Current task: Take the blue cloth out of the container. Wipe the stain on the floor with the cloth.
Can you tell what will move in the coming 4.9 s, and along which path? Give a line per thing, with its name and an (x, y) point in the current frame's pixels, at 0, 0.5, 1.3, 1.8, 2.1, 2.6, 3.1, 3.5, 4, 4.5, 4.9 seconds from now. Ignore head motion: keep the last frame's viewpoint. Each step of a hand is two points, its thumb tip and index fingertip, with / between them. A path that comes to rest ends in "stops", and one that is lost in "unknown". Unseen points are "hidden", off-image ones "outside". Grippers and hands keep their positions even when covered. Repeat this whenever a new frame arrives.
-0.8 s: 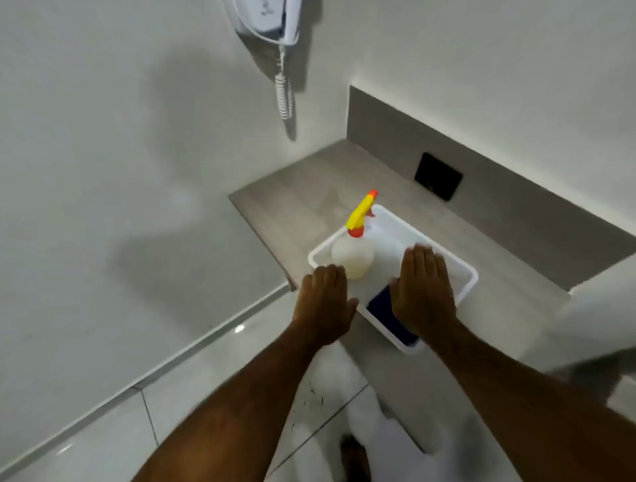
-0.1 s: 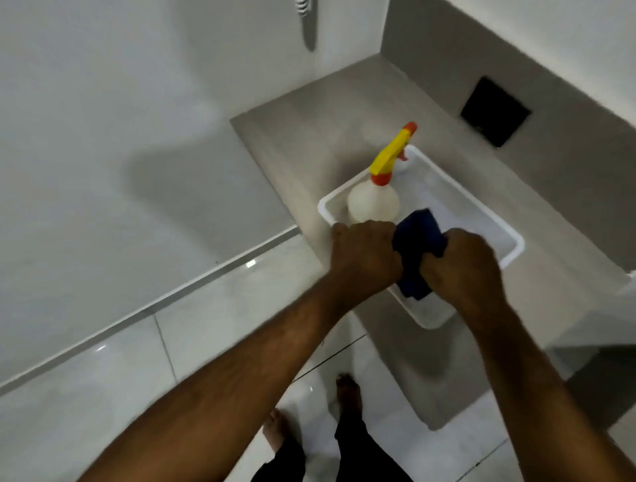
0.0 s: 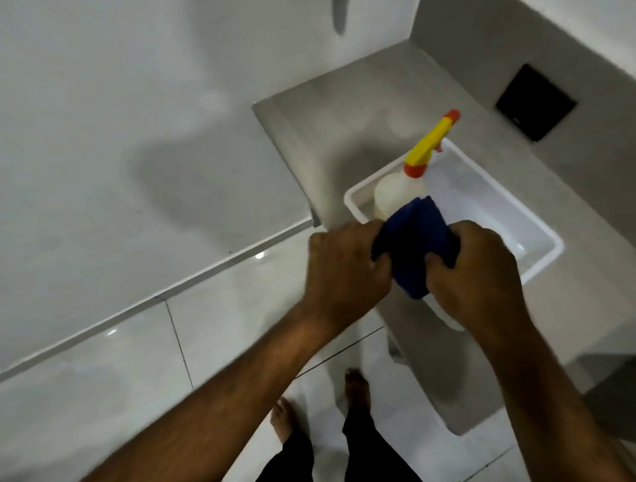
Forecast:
blue cloth: (415, 245) (293, 324) (329, 318) (311, 309) (304, 345) (298, 328) (306, 319) (323, 314) (311, 342) (315, 332) (307, 355)
left hand: (387, 251)/(389, 237) (276, 359)/(245, 333) (290, 372)/(269, 334) stops
right hand: (423, 257)/(436, 240) (298, 332)/(299, 319) (319, 322)/(336, 316) (302, 320)/(307, 304) (311, 352)/(298, 341) (302, 337)/(293, 323) (300, 331)/(302, 313) (315, 324)/(321, 307) (303, 352)/(306, 334) (317, 341)/(311, 326) (312, 365)/(300, 351)

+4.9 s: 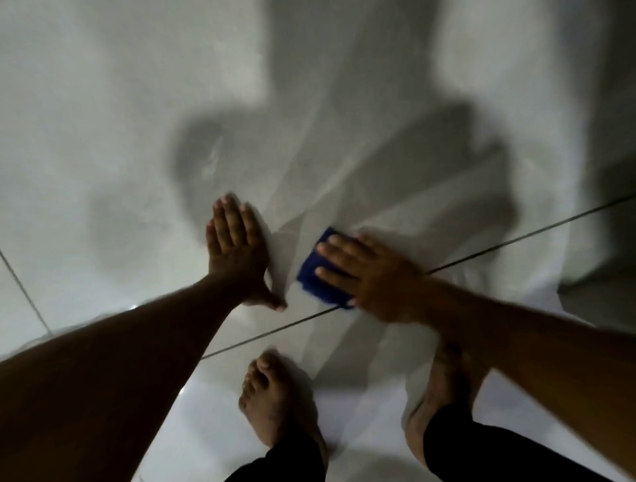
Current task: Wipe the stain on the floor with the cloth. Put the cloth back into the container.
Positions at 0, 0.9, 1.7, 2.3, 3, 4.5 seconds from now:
blue cloth: (335, 268) (324, 268) (346, 283) (432, 262) (317, 318) hidden
left hand: (295, 315)/(238, 202) (293, 315)/(240, 203) (290, 315)/(240, 203) (288, 309)/(224, 216) (297, 319)/(297, 319) unknown
right hand: (349, 296)/(319, 261) (315, 306)/(312, 258) (365, 308)/(337, 272) (426, 294)/(433, 242) (332, 315)/(335, 310) unknown

